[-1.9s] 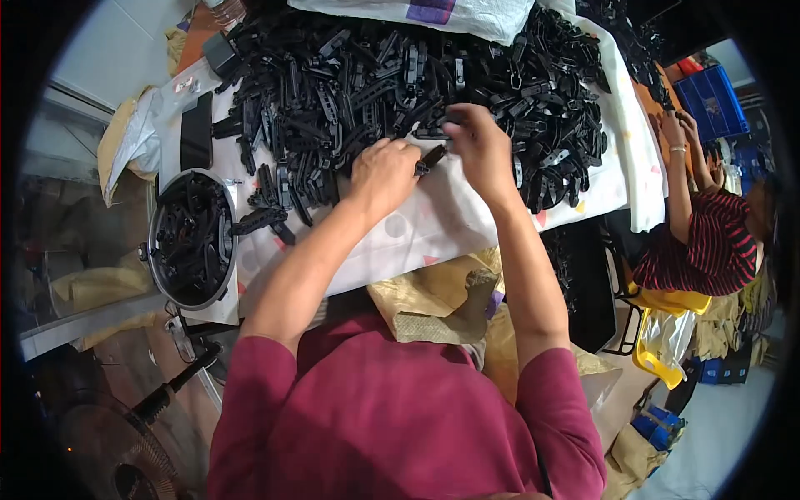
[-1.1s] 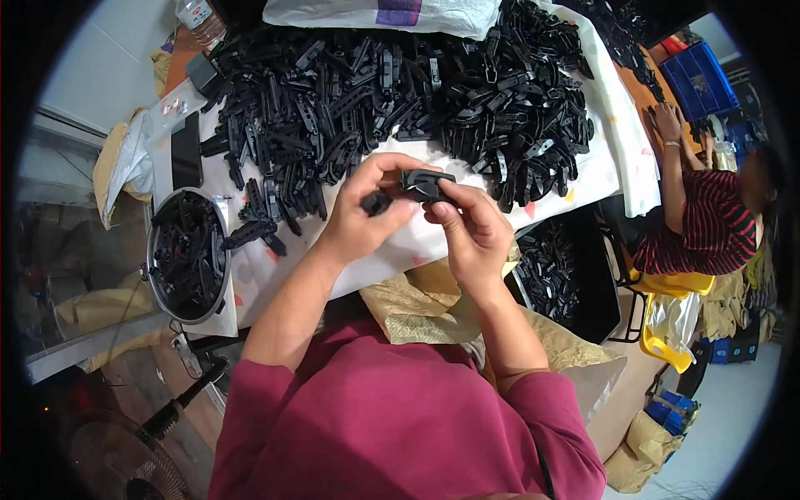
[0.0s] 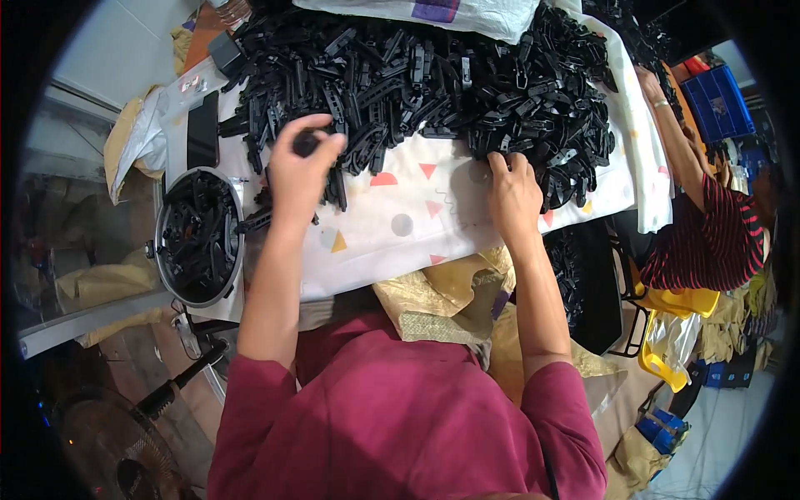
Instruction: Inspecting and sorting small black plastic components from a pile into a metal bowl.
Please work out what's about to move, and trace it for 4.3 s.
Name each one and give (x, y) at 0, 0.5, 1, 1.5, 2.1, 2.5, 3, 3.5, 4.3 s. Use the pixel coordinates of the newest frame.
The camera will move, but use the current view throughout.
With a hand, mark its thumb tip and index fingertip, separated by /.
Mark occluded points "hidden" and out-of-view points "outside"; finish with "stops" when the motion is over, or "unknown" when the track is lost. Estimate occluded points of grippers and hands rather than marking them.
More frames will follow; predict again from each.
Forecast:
assembled black plastic clip: (306, 141) (360, 150) (372, 184) (368, 197) (282, 176) hidden hidden hidden hidden
black plastic clip: hidden hidden (430, 182) (418, 195) (304, 172) hidden hidden hidden hidden
short black plastic piece: hidden hidden hidden hidden (469, 169) (467, 175) (454, 176) (457, 182) (389, 234)
left hand: (336, 136)/(330, 125) (379, 149)/(376, 141) (417, 183)/(409, 172) (415, 212)/(411, 180) (280, 141)/(280, 133) (182, 214)/(160, 206) (273, 228)/(274, 218) (288, 235)/(287, 232) (388, 251)/(383, 213)
right hand: (501, 176)/(496, 160) (497, 166)/(491, 149) (456, 198)/(458, 181) (425, 215)/(446, 181) (482, 183)/(482, 171) (470, 184)/(475, 168) (457, 181)/(461, 170) (460, 186)/(463, 173) (402, 250)/(407, 226)

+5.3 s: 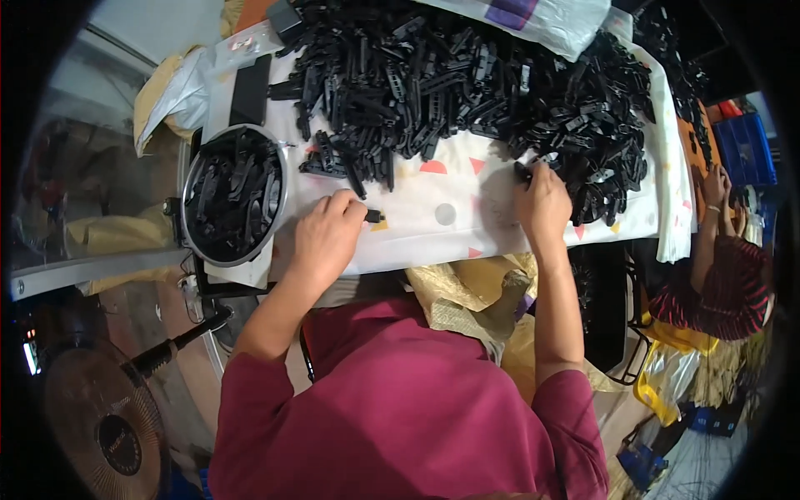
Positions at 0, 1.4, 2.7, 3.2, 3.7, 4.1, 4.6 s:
short black plastic piece: (522, 172) (456, 226) hidden hidden hidden hidden hidden
long black plastic piece: hidden hidden (387, 217) (407, 192) (464, 206) (463, 209) (469, 214)
short black plastic piece: hidden hidden (532, 165) (495, 193) (444, 228) (449, 232) (461, 234)
left hand: (356, 221)/(353, 212) (453, 241)/(459, 203) (372, 215)/(375, 211) (408, 206)/(409, 191) (445, 198)/(460, 203) (446, 215)/(455, 200) (448, 246)/(453, 210)
right hand: (529, 182)/(536, 169) (472, 232)/(489, 192) (531, 169)/(539, 163) (504, 209)/(508, 199) (474, 237)/(471, 227) (472, 237)/(472, 233) (472, 247)/(476, 243)

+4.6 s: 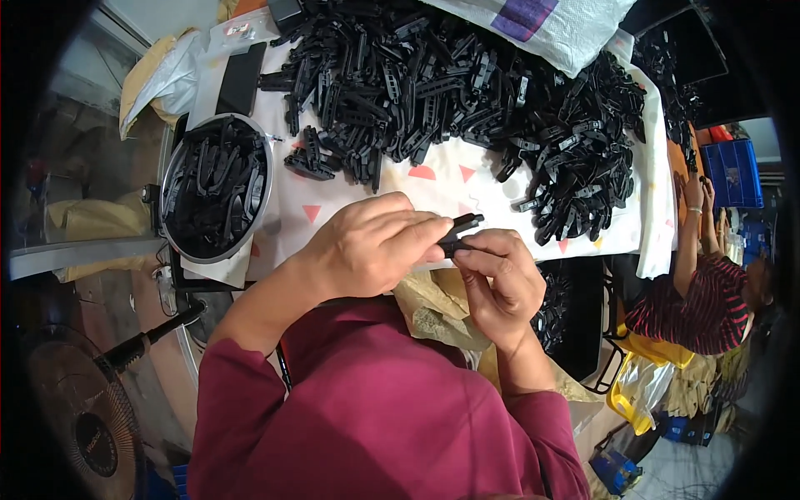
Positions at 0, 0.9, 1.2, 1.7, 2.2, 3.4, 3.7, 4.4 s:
long black plastic piece: (460, 225) (342, 196) hidden hidden hidden hidden hidden hidden
short black plastic piece: hidden hidden (509, 196) (502, 209) (444, 234) hidden hidden hidden
long black plastic piece: hidden hidden hidden hidden (300, 176) (300, 176) (341, 185) (446, 213)
short black plastic piece: hidden hidden hidden hidden hidden (509, 183) (507, 176) (438, 241)
left hand: (436, 256)/(444, 220) (342, 213)/(337, 194) (326, 155)/(334, 133) (383, 171)/(377, 146) (470, 213)/(459, 196) (201, 176)/(189, 152) (312, 189)/(311, 180) (436, 210)/(443, 204)
right hand: (459, 258)/(466, 255) (496, 179)/(510, 169) (507, 201)/(516, 190) (514, 217)/(510, 205) (462, 243)/(473, 233) (510, 185)/(520, 183) (500, 188)/(518, 187) (451, 249)/(461, 231)

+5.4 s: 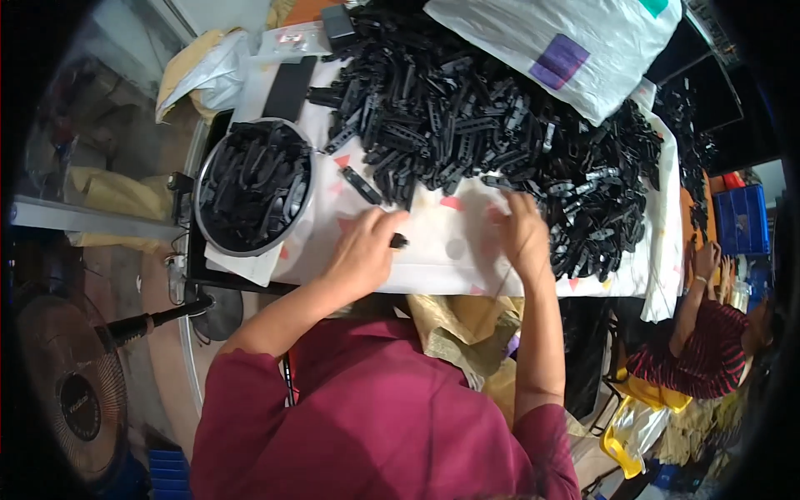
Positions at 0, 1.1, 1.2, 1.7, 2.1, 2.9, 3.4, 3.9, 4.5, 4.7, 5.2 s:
round metal bowl: (255, 187) (255, 187) (255, 187) (255, 187) (255, 187) (255, 187) (255, 187) (255, 187) (249, 190) (255, 185) (335, 187)
long black plastic piece: (361, 186) (426, 223) (442, 222) (452, 228) (466, 229) (461, 254) (322, 207) hidden hidden hidden hidden
short black plastic piece: hidden (523, 204) (499, 202) (473, 208) (461, 246) (465, 262) hidden hidden hidden hidden hidden
left hand: (387, 245)/(403, 213) (421, 202)/(424, 211) (441, 203)/(450, 209) (457, 202)/(464, 209) (469, 218)/(469, 226) (455, 284)/(461, 244) (316, 227)/(309, 205) (247, 209)/(210, 188) (191, 237)/(186, 219) (257, 272)/(217, 230) (338, 275)/(317, 220)
right hand: (492, 219)/(497, 197) (513, 216)/(521, 205) (502, 226)/(509, 196) (478, 232)/(481, 199) (483, 257)/(481, 239) (472, 273)/(481, 240) (468, 267)/(493, 215) (452, 258)/(456, 233) (306, 186)/(314, 176) (302, 189)/(305, 174) (392, 233)/(403, 194)

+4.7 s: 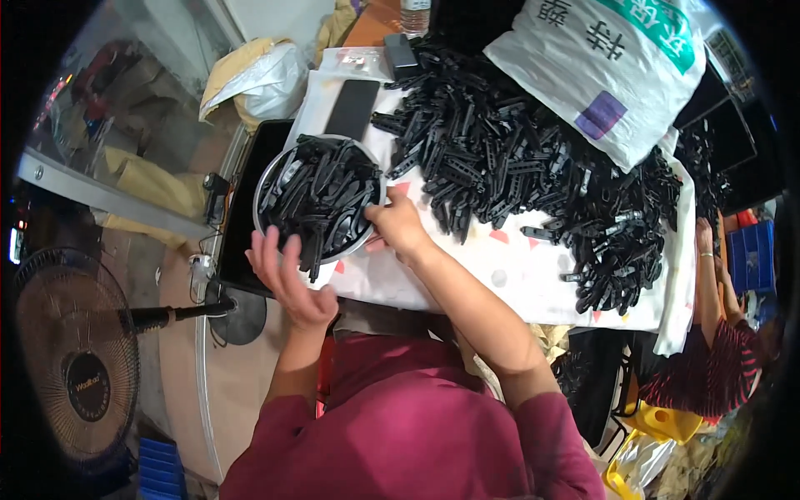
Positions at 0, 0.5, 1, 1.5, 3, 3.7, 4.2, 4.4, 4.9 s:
round metal bowl: (320, 199) (415, 214) (583, 335) (541, 398) (542, 376) (326, 212) (335, 183) (351, 182) (351, 182)
yellow woven sack: (544, 344) (544, 344) (504, 357) (506, 345) (503, 357) (479, 351) stops
bunch of black plastic pieces: hidden hidden hidden hidden hidden (470, 208) (500, 212) (512, 220) (534, 216)
left hand: (328, 282)/(291, 236) (419, 293)/(405, 241) (494, 381)/(500, 373) (512, 323)/(509, 315) (500, 315)/(481, 315) (258, 211)/(252, 187) (274, 201)/(251, 178) (414, 254)/(422, 233) (477, 250)/(475, 227)
right hand: (367, 210)/(368, 196) (452, 262)/(463, 228) (598, 391)/(609, 367) (563, 438)/(573, 414) (573, 359)/(569, 365) (446, 263)/(459, 222) (462, 241)/(465, 217) (494, 254)/(499, 231) (553, 269)/(550, 250)

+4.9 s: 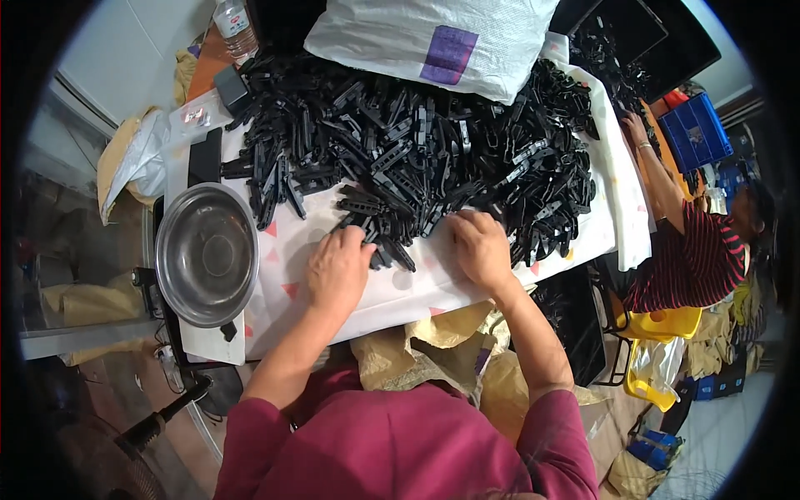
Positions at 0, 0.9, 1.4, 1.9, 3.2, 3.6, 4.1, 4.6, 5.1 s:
long black plastic piece: hidden (389, 245) (427, 281) (371, 268) (346, 281) (337, 283) (348, 274) (302, 239) hidden
short black plastic piece: hidden (410, 268) (421, 296) hidden hidden hidden hidden hidden hidden
short black plastic piece: hidden (456, 232) (456, 232) (456, 232) (410, 271) (414, 274) (413, 276) hidden hidden
left hand: (371, 252)/(359, 230) (390, 261)/(388, 243) (406, 304)/(418, 276) (370, 278)/(367, 254) (382, 278)/(391, 230) (375, 275)/(392, 232) (398, 280)/(388, 242) (327, 234)/(323, 226) (366, 261)/(365, 254)
right hand: (464, 235)/(453, 218) (424, 275)/(427, 258) (427, 306)/(434, 295) (430, 260)/(453, 235) (420, 280)/(422, 254) (424, 280)/(433, 257) (407, 289)/(424, 255) (473, 208)/(464, 186) (477, 208)/(479, 196)

